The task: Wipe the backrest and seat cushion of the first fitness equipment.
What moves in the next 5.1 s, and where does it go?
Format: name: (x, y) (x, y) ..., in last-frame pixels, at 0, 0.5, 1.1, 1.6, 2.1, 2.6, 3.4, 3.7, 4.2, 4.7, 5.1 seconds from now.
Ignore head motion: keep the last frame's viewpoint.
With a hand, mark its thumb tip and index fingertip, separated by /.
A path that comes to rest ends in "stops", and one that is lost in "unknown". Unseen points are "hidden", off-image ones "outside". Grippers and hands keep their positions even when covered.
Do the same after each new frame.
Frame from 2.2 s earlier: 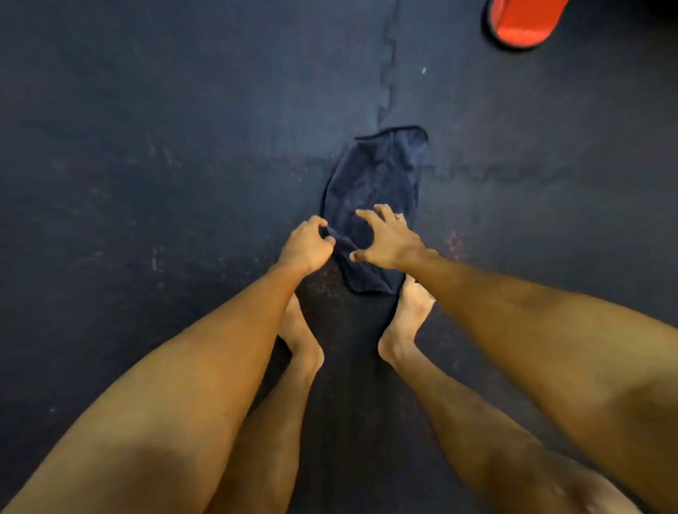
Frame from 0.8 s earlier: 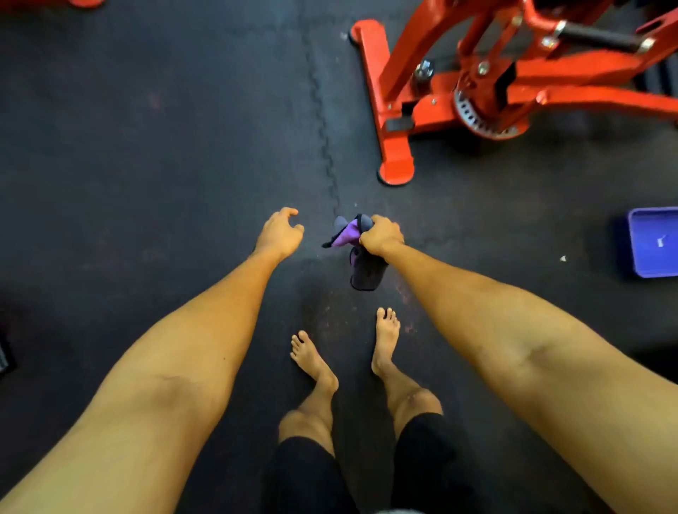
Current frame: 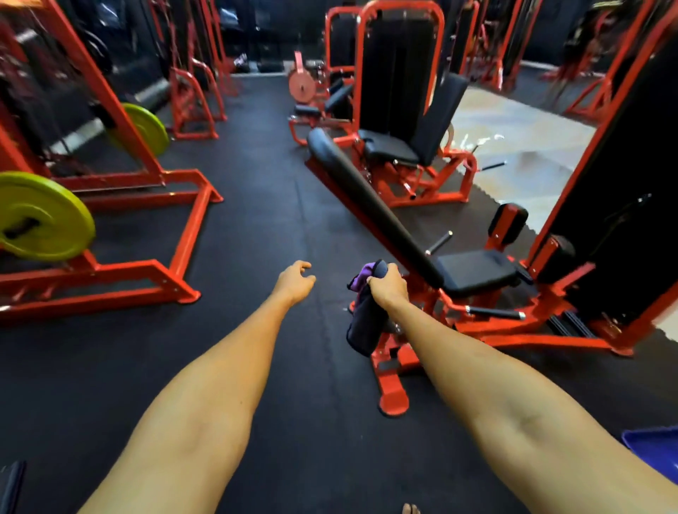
dark gray and purple towel: (368, 303) (364, 198) (358, 155) (350, 138) (348, 138) (335, 149) (340, 153) (342, 158) (347, 157) (353, 157) (343, 145)
left hand: (311, 277)/(308, 266) (308, 185)/(300, 177) (318, 132)/(313, 128) stops
right hand: (372, 282)/(380, 271) (368, 167)/(373, 163) (332, 139)/(330, 135) (325, 128)/(319, 128) (323, 127)/(319, 125) (318, 126)/(315, 131) (332, 134)/(328, 141) (329, 132)/(326, 140) (342, 151)/(338, 152) (356, 170)/(353, 159) (340, 147)/(336, 145)

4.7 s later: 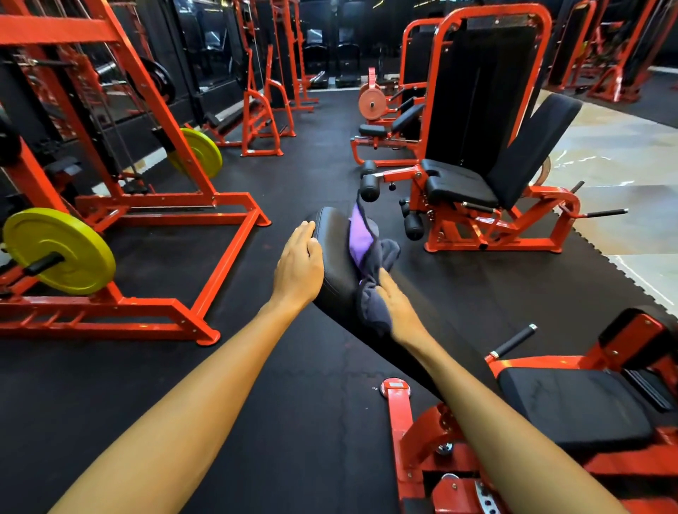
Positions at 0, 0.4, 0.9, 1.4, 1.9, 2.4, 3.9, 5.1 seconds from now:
dark gray and purple towel: (372, 269) (350, 261) (360, 288) (385, 310) (389, 304) (369, 305) (390, 277) (399, 283)
left hand: (307, 240)/(308, 223) (308, 239)/(309, 222) (311, 241)/(312, 224) (313, 241)/(314, 222) (311, 242)/(314, 223) (311, 241)/(314, 222) (356, 255)/(343, 225) (370, 259)/(352, 225)
right hand: (372, 295)/(375, 268) (343, 267)/(342, 255) (346, 273)/(352, 269) (368, 291)/(367, 289) (379, 285)/(381, 294) (377, 289)/(383, 274) (378, 254)/(372, 255) (391, 260)/(391, 271)

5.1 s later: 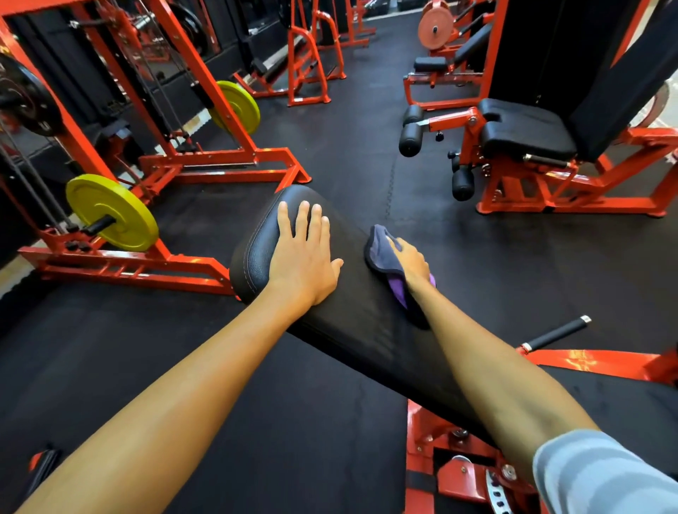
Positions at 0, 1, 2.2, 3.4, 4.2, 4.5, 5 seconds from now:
dark gray and purple towel: (396, 272) (406, 316) (421, 367) (392, 349) (410, 317) (441, 326) (429, 299)
left hand: (338, 254)/(321, 210) (348, 269)/(342, 231) (352, 282)/(354, 251) (355, 284)/(357, 255) (367, 288)/(366, 255) (366, 287)/(365, 253) (388, 292)/(373, 254)
right hand: (388, 245)/(388, 257) (393, 319)/(404, 301) (423, 354)/(428, 351) (394, 334)/(409, 321) (382, 293)/(388, 284) (419, 299)/(434, 297) (410, 277)/(420, 275)

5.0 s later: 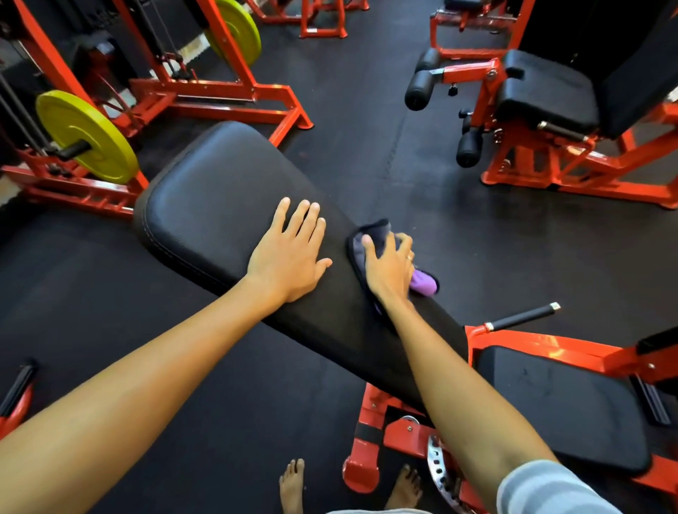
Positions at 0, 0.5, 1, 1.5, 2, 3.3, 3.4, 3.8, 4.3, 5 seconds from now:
dark gray and purple towel: (386, 265) (364, 239) (368, 241) (405, 278) (416, 300) (400, 330) (382, 331) (397, 377) (394, 379) (389, 372)
left hand: (330, 253)/(321, 210) (335, 257)/(325, 210) (337, 256)/(326, 209) (336, 256)/(327, 208) (339, 263)/(333, 216) (345, 302)/(351, 264) (346, 302)/(353, 263) (346, 304)/(355, 267) (345, 306)/(355, 273) (347, 308)/(359, 274)
right hand: (366, 240)/(382, 239) (343, 213)/(353, 208) (346, 213)/(352, 219) (381, 242)/(394, 247) (401, 290)/(402, 288) (382, 305)/(385, 300) (360, 310)/(367, 302) (406, 342)/(404, 344) (406, 367)/(417, 370) (395, 347)/(409, 342)

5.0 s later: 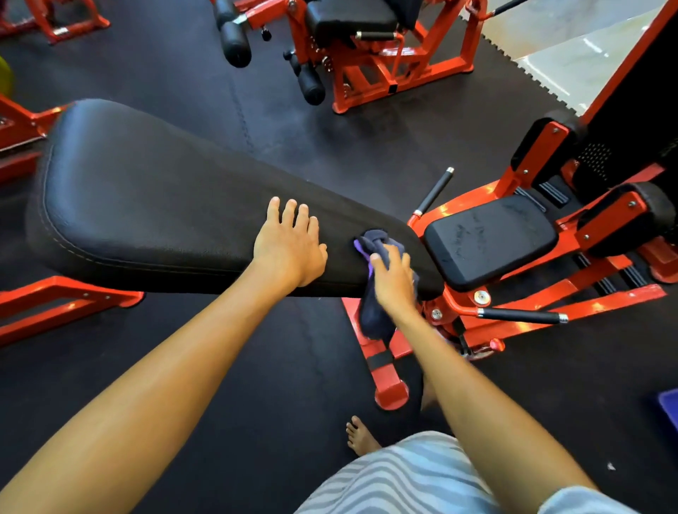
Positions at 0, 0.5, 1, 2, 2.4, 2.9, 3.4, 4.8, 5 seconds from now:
dark gray and purple towel: (381, 280) (363, 237) (363, 224) (389, 226) (391, 226) (369, 215) (376, 214) (424, 270) (415, 257)
left hand: (322, 241)/(311, 209) (326, 240)/(313, 208) (330, 228)/(315, 200) (347, 213)/(330, 188) (354, 211)/(333, 185) (356, 211)/(335, 184) (358, 208)/(338, 185) (376, 233)/(369, 215) (377, 235)/(371, 217)
right hand: (374, 256)/(380, 247) (339, 230)/(335, 225) (342, 205)/(339, 199) (370, 204)/(375, 204) (373, 219)/(363, 208) (349, 191)/(345, 201) (352, 199)/(346, 199) (416, 253)/(419, 249) (390, 241)/(394, 234)

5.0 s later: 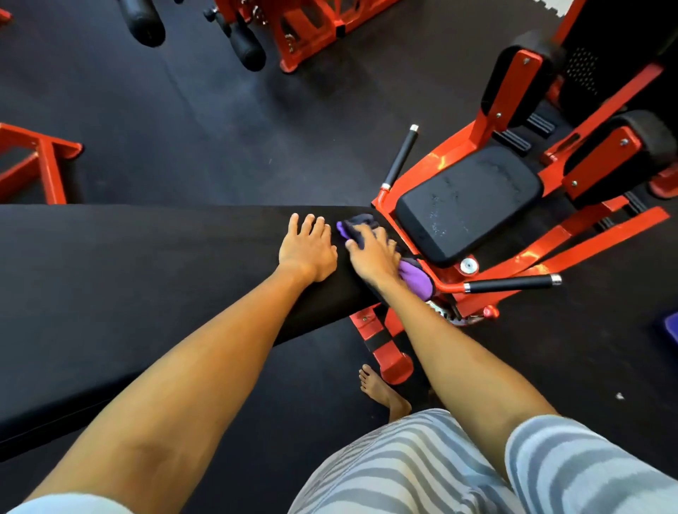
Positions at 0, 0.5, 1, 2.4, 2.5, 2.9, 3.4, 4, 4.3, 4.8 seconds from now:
dark gray and purple towel: (382, 254) (407, 274) (404, 270) (379, 223) (381, 224) (364, 206) (377, 212) (382, 218) (387, 218) (426, 212)
left hand: (331, 244)/(323, 221) (335, 243)/(327, 221) (348, 235)/(339, 216) (353, 217)/(335, 203) (353, 217)/(335, 202) (354, 216)/(335, 201) (352, 218)/(335, 201) (351, 217)/(333, 203) (351, 219)/(334, 204) (387, 230)/(375, 215)
right hand: (350, 243)/(356, 231) (394, 250)/(406, 246) (397, 254)/(409, 250) (369, 235)/(369, 227) (376, 229)/(377, 223) (348, 204)/(349, 208) (362, 225)/(370, 217) (370, 227)/(383, 219) (393, 227)/(392, 218) (428, 226)/(427, 205)

